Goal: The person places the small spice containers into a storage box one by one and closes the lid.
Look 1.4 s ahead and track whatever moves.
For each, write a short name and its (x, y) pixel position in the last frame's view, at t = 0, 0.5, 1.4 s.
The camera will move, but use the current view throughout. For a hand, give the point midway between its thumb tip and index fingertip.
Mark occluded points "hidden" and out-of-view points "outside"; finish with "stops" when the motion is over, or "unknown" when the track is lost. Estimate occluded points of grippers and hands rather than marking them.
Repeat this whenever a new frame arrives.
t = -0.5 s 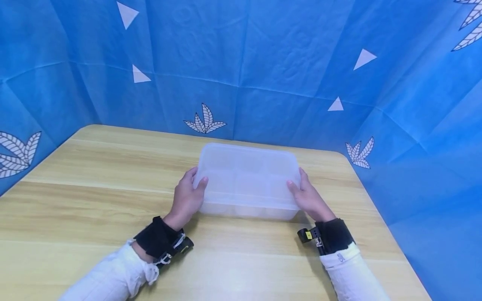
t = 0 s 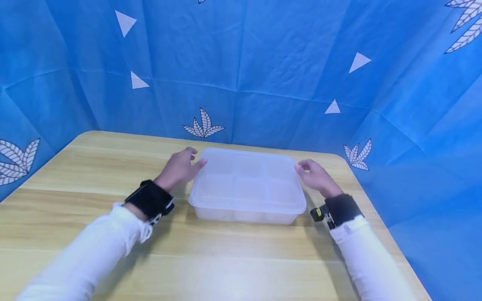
left hand: (196, 156) (204, 145) (195, 173)
right hand: (292, 165) (282, 150) (293, 180)

